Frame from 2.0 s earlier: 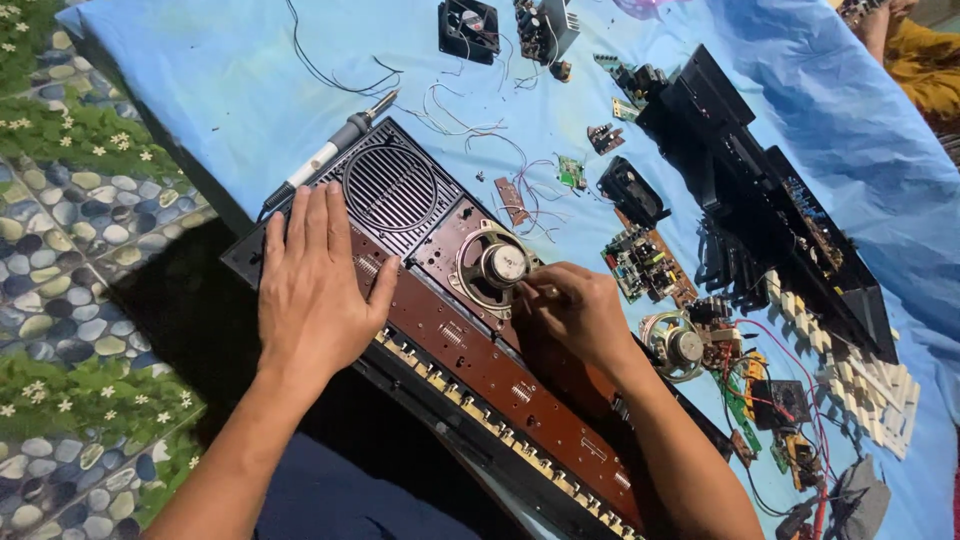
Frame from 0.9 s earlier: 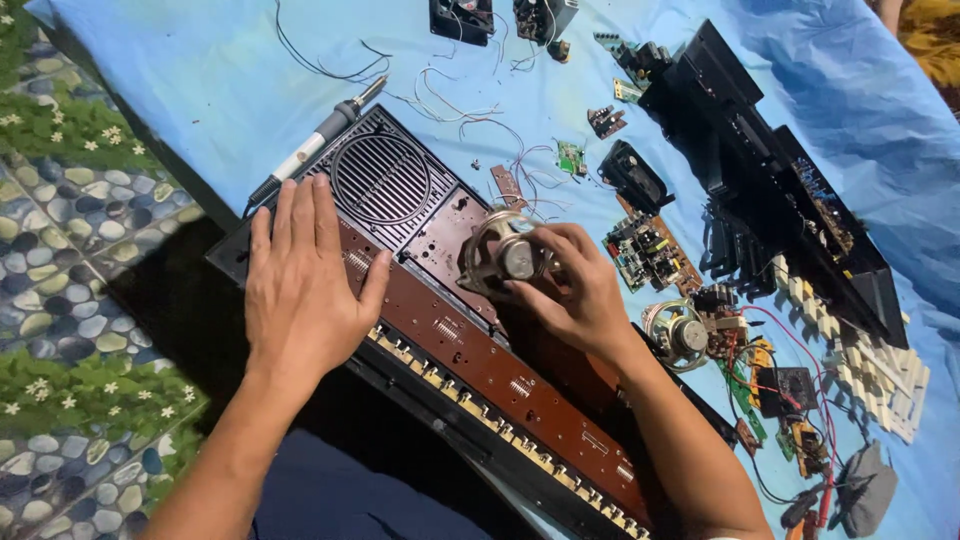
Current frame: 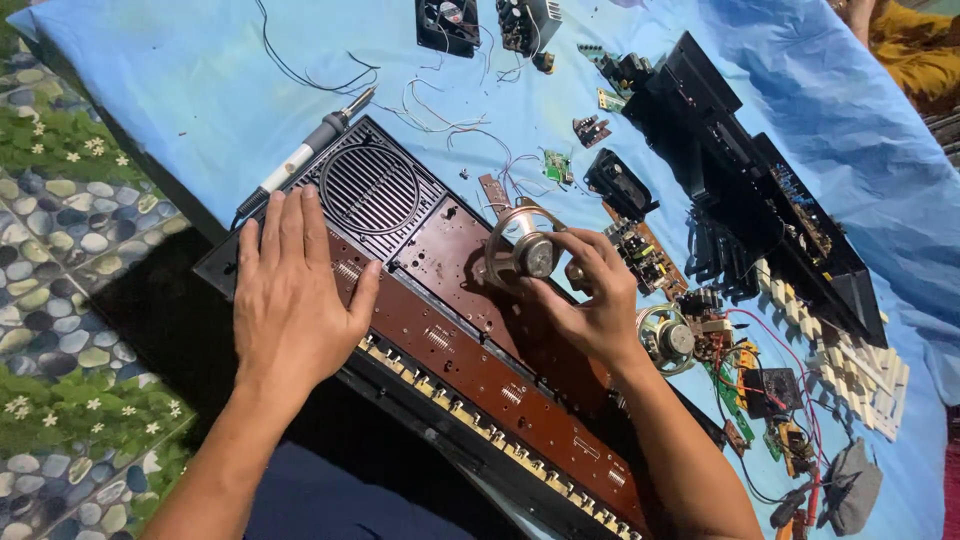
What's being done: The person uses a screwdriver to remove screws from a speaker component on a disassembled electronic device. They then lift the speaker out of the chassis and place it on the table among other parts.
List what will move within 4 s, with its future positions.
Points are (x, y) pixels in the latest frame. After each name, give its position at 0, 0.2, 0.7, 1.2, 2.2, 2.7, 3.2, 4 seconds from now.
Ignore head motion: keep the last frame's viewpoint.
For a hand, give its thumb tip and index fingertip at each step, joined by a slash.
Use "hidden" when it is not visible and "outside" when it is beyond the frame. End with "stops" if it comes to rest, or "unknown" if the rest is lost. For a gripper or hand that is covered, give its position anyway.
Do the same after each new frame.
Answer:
round metal-framed speaker: (526, 251) (534, 251) (540, 253) (546, 264) (544, 280) (450, 208) (355, 190) (384, 206)
brass-capped screwdriver: (574, 274) (583, 269) (597, 260) (594, 264) (569, 343) hidden hidden hidden
left hand: (376, 264)/(310, 191) (377, 265)/(309, 191) (375, 264)/(309, 190) (377, 264)/(309, 190) (373, 263)/(299, 191) (374, 266)/(288, 192) (375, 269)/(272, 202) (377, 272)/(276, 205)
right hand: (526, 273)/(546, 231) (528, 267)/(552, 230) (546, 258)/(560, 238) (563, 258)/(552, 249) (599, 249)/(543, 257) (455, 216)/(472, 166) (373, 218)/(354, 153) (427, 224)/(396, 170)

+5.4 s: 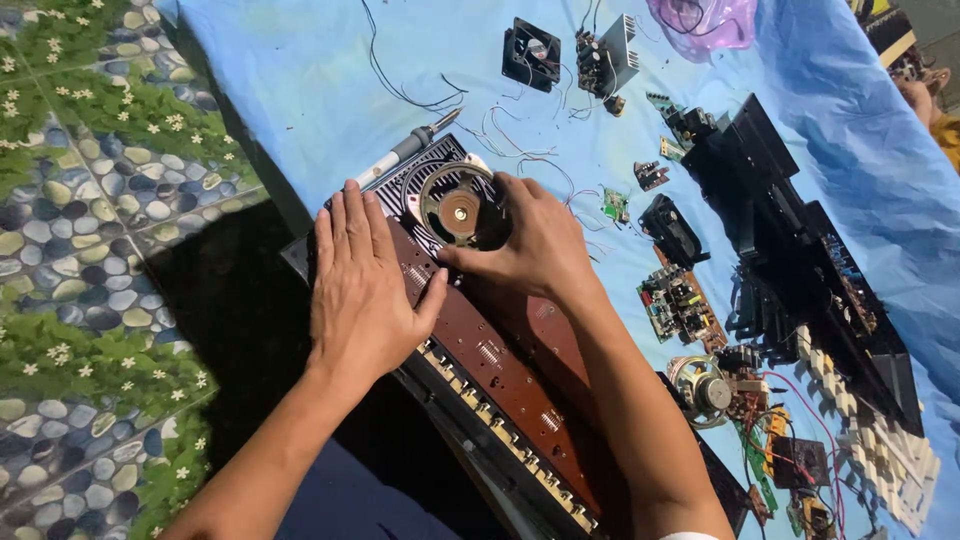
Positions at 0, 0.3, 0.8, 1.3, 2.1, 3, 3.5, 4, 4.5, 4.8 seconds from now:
round metal-framed speaker: (456, 208) (441, 214) (428, 181) (466, 171) (553, 218) (629, 227) (638, 242) (642, 256) (639, 285) (634, 301)
brass-capped screwdriver: hidden hidden hidden hidden hidden (612, 305) (622, 317) (630, 335) hidden hidden
right hand: (446, 259)/(498, 174) (440, 273)/(471, 173) (424, 229)/(453, 149) (457, 211)/(499, 143) (597, 238)/(545, 216) (683, 216)/(612, 211) (695, 233)/(612, 225) (695, 249)/(627, 233) (701, 281)/(636, 272) (693, 293)/(637, 278)

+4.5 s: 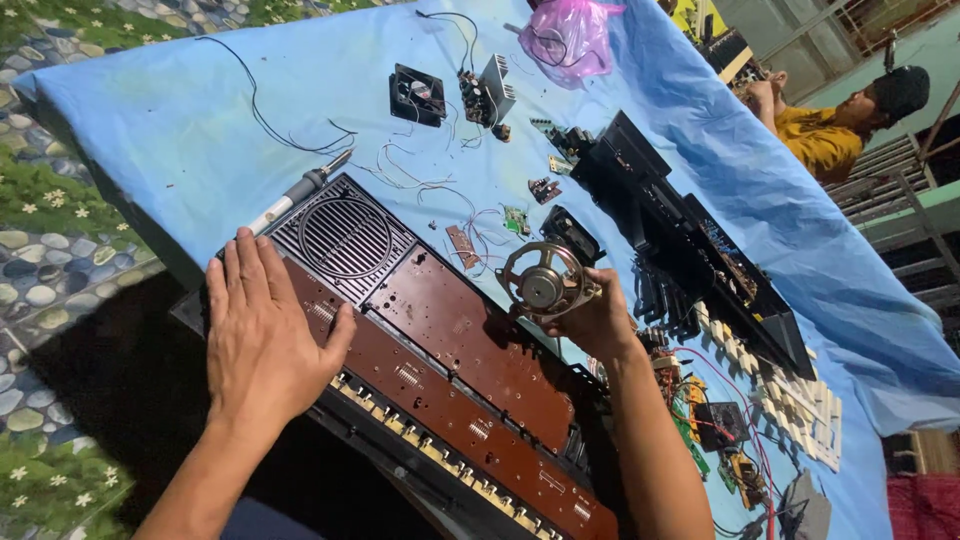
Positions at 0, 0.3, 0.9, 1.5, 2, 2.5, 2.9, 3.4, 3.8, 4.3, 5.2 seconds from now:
round metal-framed speaker: (542, 282) (540, 297) (513, 326) (509, 345) stops
left hand: (345, 308)/(255, 242) (345, 307)/(257, 241) (346, 308)/(260, 243) (346, 312)/(262, 252) (348, 315)/(267, 249) (351, 308)/(270, 263) (357, 317)/(277, 262) (323, 329)/(290, 282) (327, 315)/(288, 290) (331, 326)/(297, 288) (332, 315)/(304, 279)
right hand: (594, 268)/(542, 271) (587, 280)/(545, 276) (555, 294)/(555, 328) (530, 319)/(533, 309) (449, 258)/(433, 249) (441, 263)/(428, 247) (443, 266)/(429, 257) (439, 308)/(424, 273) (423, 344)/(401, 326) (435, 346)/(387, 300) (418, 314)/(386, 288)

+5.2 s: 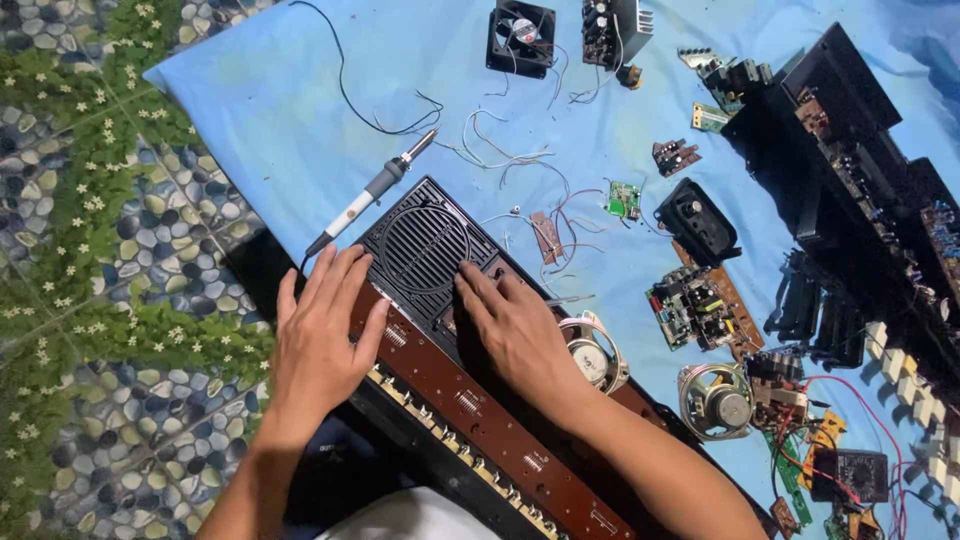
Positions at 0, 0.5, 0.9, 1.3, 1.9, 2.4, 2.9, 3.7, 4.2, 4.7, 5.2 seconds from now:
round metal-framed speaker: (588, 355) (588, 355) (588, 355) (588, 355) (588, 355) (588, 355) (580, 346) (587, 354) (601, 359) (601, 364) (610, 345)
brass-capped screwdriver: hidden (645, 350) (655, 388) (666, 390) (782, 414) (646, 392) (661, 372) (668, 381) (675, 387) (688, 387) (702, 383)
right hand: (472, 312)/(447, 277) (560, 350)/(536, 305) (609, 402)/(636, 356) (631, 381)/(641, 349) (818, 406)/(780, 394) (622, 389)/(634, 350) (631, 368)/(640, 338) (634, 373)/(630, 360) (644, 375)/(639, 363) (662, 373)/(651, 366) (669, 370)/(666, 367)

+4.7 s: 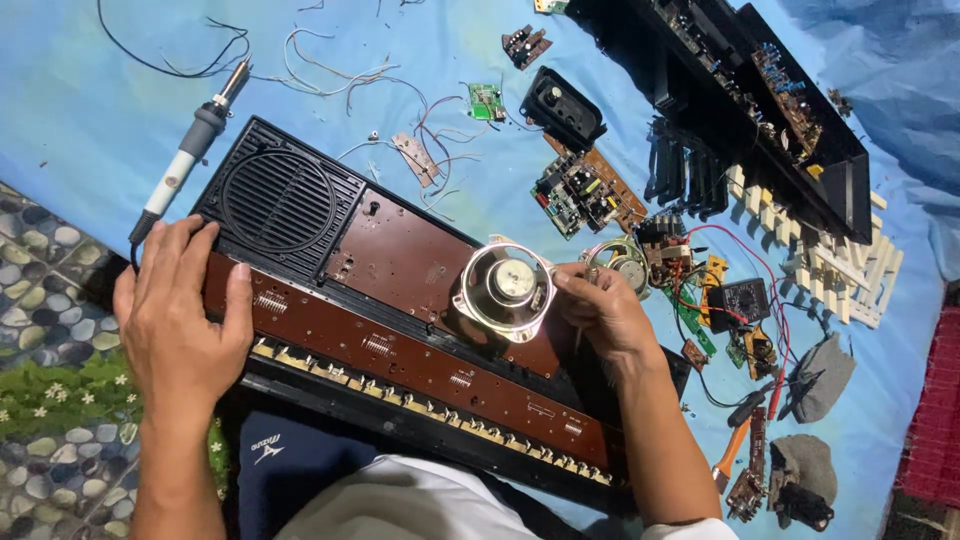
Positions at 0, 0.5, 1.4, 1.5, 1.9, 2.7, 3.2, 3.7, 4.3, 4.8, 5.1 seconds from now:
round metal-framed speaker: (507, 288) (511, 266) (514, 289) (515, 290) (512, 311) (511, 332) (513, 331) (511, 325) (506, 315) (506, 304) (521, 280)
brass-capped screwdriver: (588, 285) (599, 276) (602, 289) (601, 287) (586, 328) (582, 362) (584, 356) (585, 362) (581, 368) (580, 357) (590, 318)
right hand: (562, 279)/(552, 275) (567, 274)/(565, 272) (563, 280)/(560, 276) (565, 281)/(563, 272) (568, 314)/(562, 301) (569, 362)/(560, 343) (560, 360)/(561, 341) (552, 361)/(557, 342) (542, 354)/(554, 342) (551, 334)/(562, 320) (570, 282)/(576, 276)

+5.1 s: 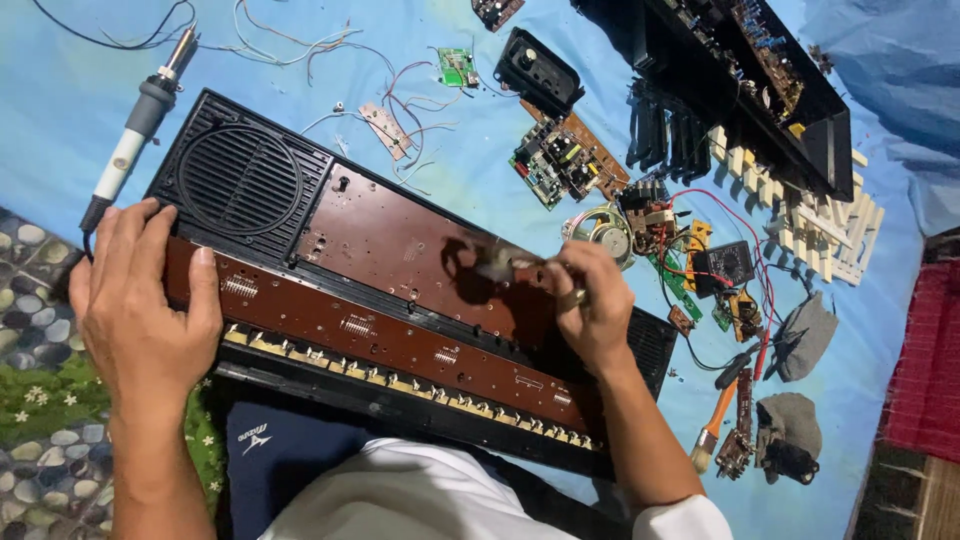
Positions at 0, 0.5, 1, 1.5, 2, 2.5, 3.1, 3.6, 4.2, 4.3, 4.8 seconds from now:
round metal-framed speaker: (501, 262) (504, 190) (530, 179) (533, 178) (535, 172) (536, 171) (536, 171) (536, 171) (533, 169) (532, 172) (521, 179)
brass-capped screwdriver: (573, 299) (565, 231) (602, 222) (614, 203) (612, 170) (667, 179) (732, 233) (644, 229) hidden hidden hidden
right hand: (551, 263)/(557, 256) (538, 215)/(541, 204) (569, 190)/(569, 182) (583, 179)/(581, 171) (587, 171)/(585, 162) (661, 159)/(638, 161) (762, 209)/(730, 205) (625, 219)/(635, 200) (523, 186)/(559, 155) (525, 190)/(554, 152) (494, 189)/(524, 145)

